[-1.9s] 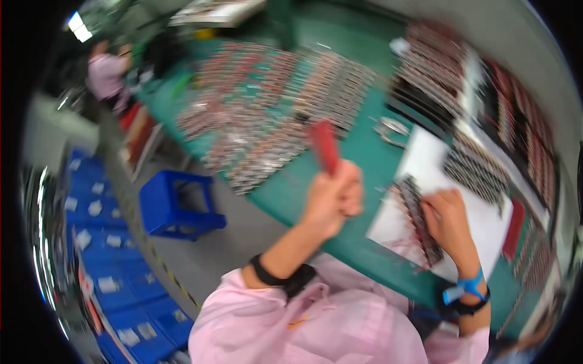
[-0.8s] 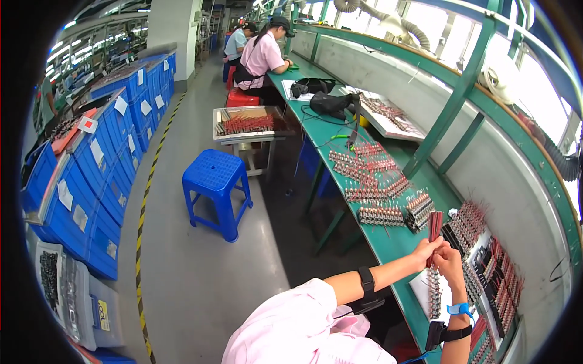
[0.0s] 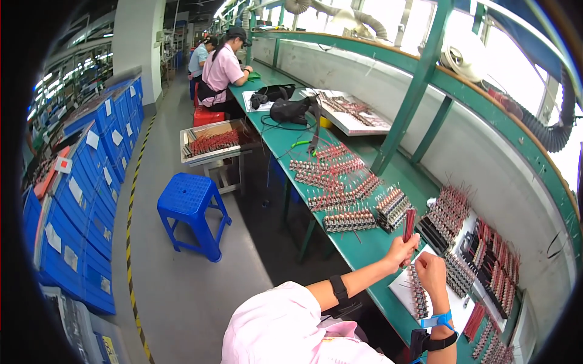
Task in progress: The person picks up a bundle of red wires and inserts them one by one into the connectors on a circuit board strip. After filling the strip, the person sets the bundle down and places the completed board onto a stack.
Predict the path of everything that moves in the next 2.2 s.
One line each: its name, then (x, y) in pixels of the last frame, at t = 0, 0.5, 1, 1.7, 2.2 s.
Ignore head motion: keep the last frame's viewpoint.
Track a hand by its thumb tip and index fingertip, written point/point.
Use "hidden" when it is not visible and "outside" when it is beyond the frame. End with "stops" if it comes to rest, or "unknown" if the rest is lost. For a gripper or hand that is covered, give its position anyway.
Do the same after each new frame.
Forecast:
bundle of red wires: (408, 233) (398, 240) (406, 251) (391, 244) (375, 254)
single red wire: hidden (429, 248) (436, 246) (447, 258) (441, 269)
left hand: (418, 234)/(418, 247) (407, 245)/(405, 252) (415, 261)/(411, 265) (404, 253)/(396, 262) (392, 258)/(377, 267)
right hand: (424, 262)/(424, 261) (422, 259)/(422, 262) (419, 260)/(419, 264) (427, 273)/(428, 274) (426, 280)/(427, 281)

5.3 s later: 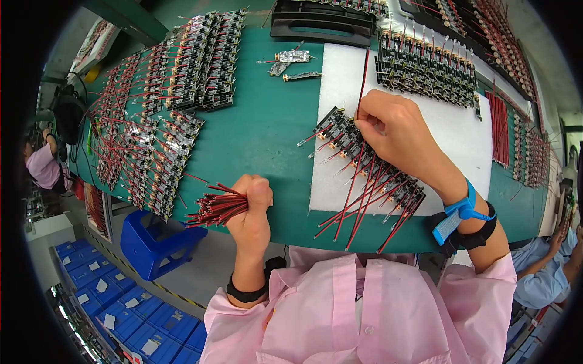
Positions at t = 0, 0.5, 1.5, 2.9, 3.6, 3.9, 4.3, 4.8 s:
bundle of red wires: hidden hidden (200, 129) (241, 131) (262, 135) (251, 132) (249, 138) (236, 182)
single red wire: (363, 84) (384, 84) (306, 180) stops
single red wire: hidden hidden hidden (281, 56) (306, 54) (316, 54) (339, 64) (373, 57)
right hand: (364, 121)/(370, 119) (365, 123)/(367, 118) (376, 140)/(379, 135) (285, 130)/(297, 132) (299, 134)/(306, 135) (306, 140)/(313, 139) (325, 121)/(329, 121) (355, 108)/(360, 110)

